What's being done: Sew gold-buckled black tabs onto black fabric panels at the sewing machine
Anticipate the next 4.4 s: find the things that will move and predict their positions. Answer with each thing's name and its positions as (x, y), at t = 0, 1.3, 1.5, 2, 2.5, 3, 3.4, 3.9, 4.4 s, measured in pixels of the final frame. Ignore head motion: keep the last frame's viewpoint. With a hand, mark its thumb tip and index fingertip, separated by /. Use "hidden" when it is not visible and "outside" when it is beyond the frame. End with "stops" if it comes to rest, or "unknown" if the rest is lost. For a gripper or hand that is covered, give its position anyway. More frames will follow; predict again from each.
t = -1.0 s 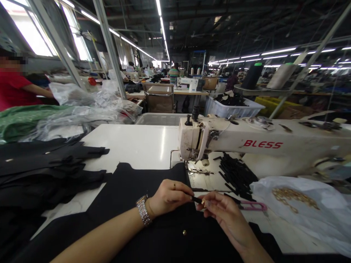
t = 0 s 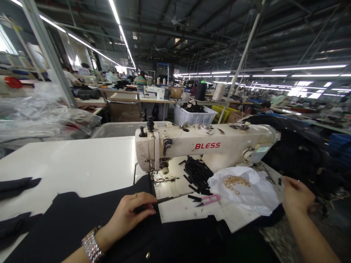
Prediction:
black fabric tab: hidden (192, 187) (190, 186) (188, 182) (152, 190) (151, 189) (149, 192) (148, 192) (148, 196)
gold buckle: hidden (152, 204) (151, 202) (149, 200) (147, 193) (147, 190) (147, 194) (145, 196) (145, 197)
left hand: (153, 210)/(158, 203) (152, 203)/(154, 201) (152, 202)/(153, 199) (151, 201)/(152, 199) (145, 192)/(147, 192) (145, 191)/(146, 191) (145, 196)/(146, 194) (145, 198)/(141, 198) (147, 199)/(138, 199)
right hand: (281, 176)/(281, 176) (194, 185)/(194, 189) (194, 186)/(193, 189) (193, 183)/(192, 186) (154, 190)/(158, 190) (152, 190)/(154, 192) (149, 192)/(150, 195) (152, 192)/(148, 191) (146, 202)/(145, 199)

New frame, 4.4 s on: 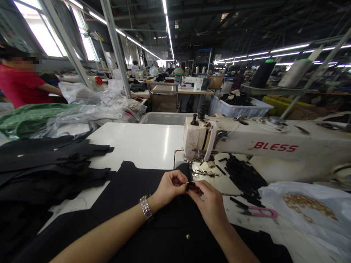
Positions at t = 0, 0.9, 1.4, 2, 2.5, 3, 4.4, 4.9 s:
black fabric panel: (156, 228) (156, 228) (156, 228) (156, 228) (156, 228) (157, 219) (156, 207) (156, 207)
black fabric tab: (191, 185) (192, 184) (190, 184) (190, 186) (195, 188) (190, 171) (191, 166) (191, 165)
left hand: (191, 188)/(182, 184) (194, 189)/(190, 183) (190, 189)/(185, 183) (192, 192)/(187, 186) (193, 191)/(194, 187) (191, 177)/(188, 178) (187, 168)/(189, 169) (187, 168)/(190, 169)
right hand: (189, 190)/(188, 186) (196, 184)/(190, 186) (194, 186)/(191, 183) (193, 186)/(191, 186) (197, 183)/(199, 192) (201, 210)/(199, 195) unknown

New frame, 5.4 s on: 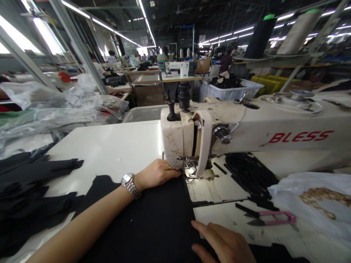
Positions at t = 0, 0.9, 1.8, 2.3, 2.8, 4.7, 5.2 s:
black fabric panel: (143, 237) (141, 240) (145, 236) (146, 234) (147, 237) (78, 17) (118, 126)
black fabric panel: (21, 179) (21, 179) (21, 179) (21, 179) (21, 179) outside outside
left hand: (177, 175)/(180, 176) (176, 178)/(180, 177) (176, 177)/(180, 177) (176, 175)/(180, 175) (176, 176)/(180, 175) outside outside

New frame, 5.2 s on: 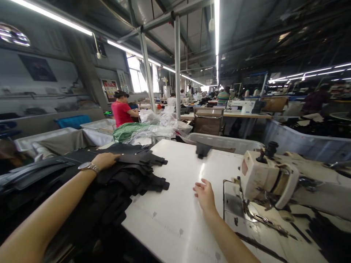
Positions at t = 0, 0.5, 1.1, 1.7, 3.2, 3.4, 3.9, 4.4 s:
black fabric panel: (101, 156) (119, 163) (184, 223) (210, 249) (215, 256) stops
black fabric tab: hidden hidden hidden hidden (275, 253) (274, 252) (276, 253) (265, 235)
gold buckle: hidden hidden hidden hidden hidden outside outside (273, 234)
left hand: (117, 161)/(121, 157) (142, 173)/(142, 179) outside unknown
right hand: (198, 185)/(199, 179) (226, 221)/(219, 198) outside/(213, 243) outside outside outside outside (272, 231)/(267, 228)

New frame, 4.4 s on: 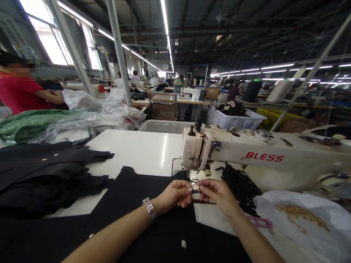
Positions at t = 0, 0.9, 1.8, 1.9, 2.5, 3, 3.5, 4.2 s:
gold buckle: (199, 188) (199, 190) (194, 188) (195, 189) (196, 188) (193, 196) (189, 191) (191, 193)
left hand: (194, 189)/(191, 192) (196, 188)/(191, 192) (195, 188)/(190, 189) (195, 188)/(191, 189) (193, 187)/(194, 191) (194, 198)/(190, 196) (191, 193)/(183, 187) (190, 194)/(190, 194)
right hand: (198, 187)/(197, 186) (198, 188)/(198, 188) (194, 190)/(194, 190) (194, 189)/(195, 188) (197, 187)/(198, 188) (192, 194)/(197, 197) (193, 196)/(194, 193) (192, 192)/(192, 193)

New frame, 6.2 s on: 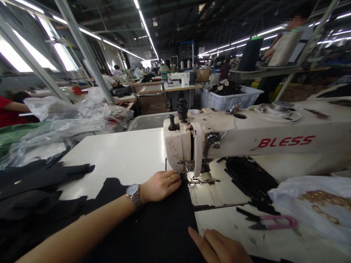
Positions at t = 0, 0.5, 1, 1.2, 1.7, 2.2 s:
black fabric panel: (151, 235) (147, 240) (144, 236) (146, 231) (148, 230) (148, 228)

